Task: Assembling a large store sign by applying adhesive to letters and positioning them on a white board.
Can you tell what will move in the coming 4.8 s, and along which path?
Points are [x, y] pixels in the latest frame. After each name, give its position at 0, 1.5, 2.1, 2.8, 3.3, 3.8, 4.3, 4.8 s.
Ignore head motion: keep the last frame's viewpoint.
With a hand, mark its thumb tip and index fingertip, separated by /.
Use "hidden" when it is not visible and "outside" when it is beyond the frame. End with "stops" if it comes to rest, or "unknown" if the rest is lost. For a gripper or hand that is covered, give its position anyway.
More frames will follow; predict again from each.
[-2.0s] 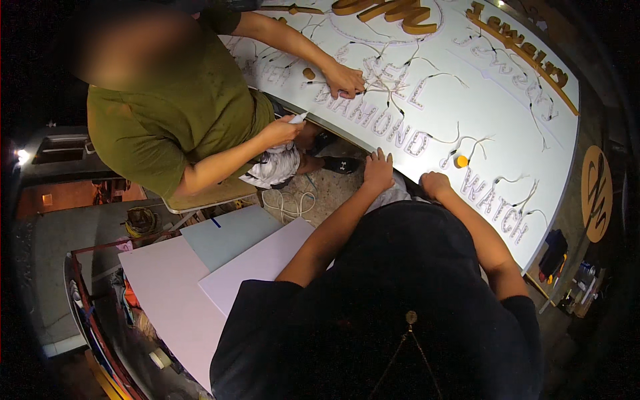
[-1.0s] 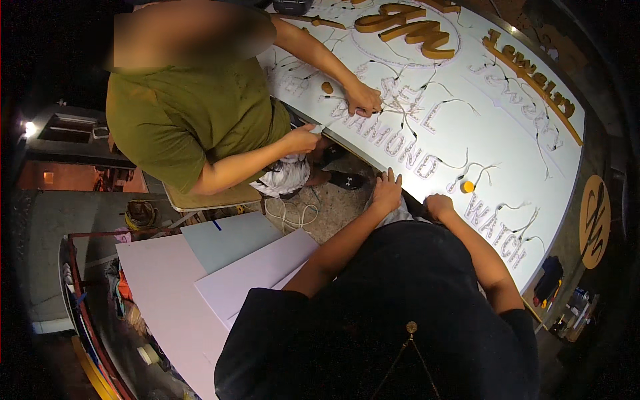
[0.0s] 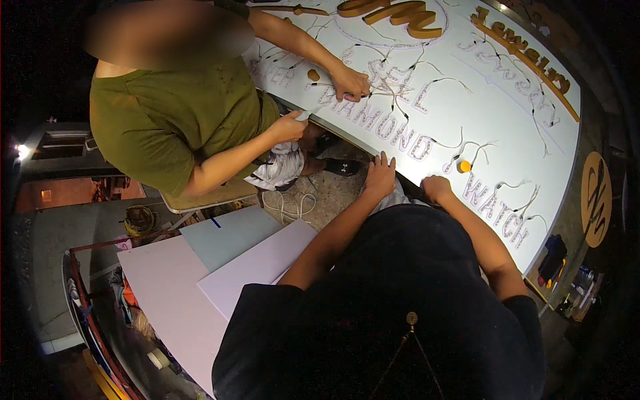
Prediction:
right hand: [428, 189]/[429, 189] [428, 188]/[429, 189] [428, 190]/[429, 190] [426, 191]/[429, 190] [423, 137]/[425, 125] [425, 130]/[421, 113] [452, 120]/[450, 102] [468, 184]/[476, 164]

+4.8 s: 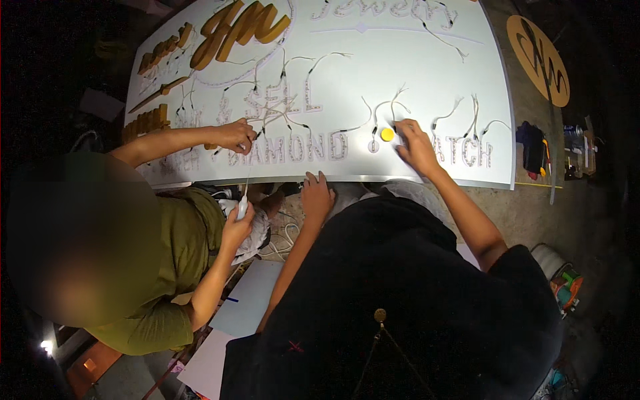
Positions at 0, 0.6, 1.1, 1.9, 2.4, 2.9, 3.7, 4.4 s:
right hand: [402, 147]/[398, 125] [380, 138]/[384, 123] [424, 154]/[429, 138] [433, 166]/[434, 146] [434, 152]/[437, 136] [431, 152]/[435, 137] [415, 149]/[419, 134] [419, 149]/[422, 131]

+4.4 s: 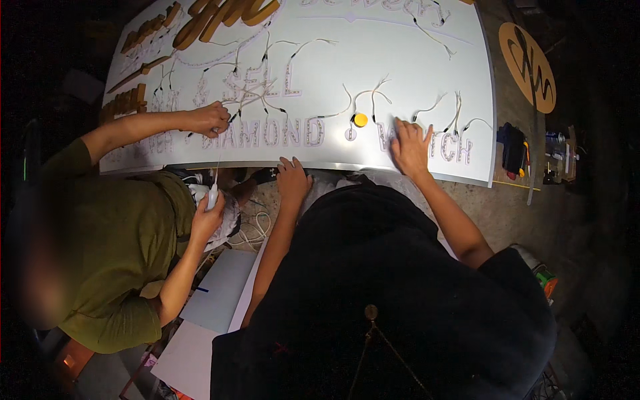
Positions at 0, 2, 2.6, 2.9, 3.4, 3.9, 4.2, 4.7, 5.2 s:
right hand: [397, 139]/[401, 122] [447, 158]/[455, 145] [447, 156]/[455, 143] [441, 159]/[452, 143] [410, 171]/[417, 145] [410, 172]/[413, 148] [411, 173]/[411, 155] stops

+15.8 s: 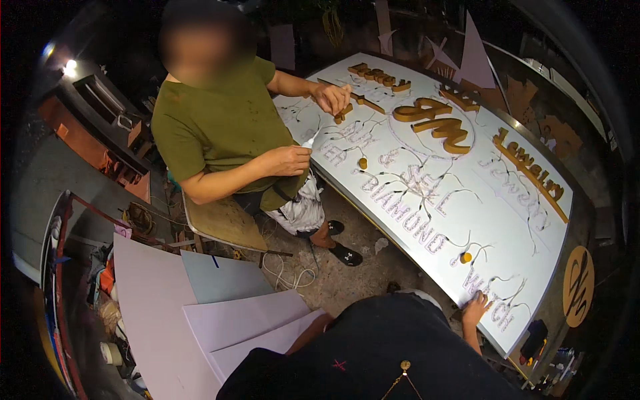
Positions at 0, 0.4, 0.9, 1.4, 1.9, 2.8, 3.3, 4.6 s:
left hand: [338, 310]/[333, 312] [375, 274]/[369, 272] [371, 269]/[366, 270] [363, 278]/[360, 283] [363, 283]/[357, 288] [362, 284]/[358, 287] [359, 286]/[356, 289] [356, 286]/[354, 286]

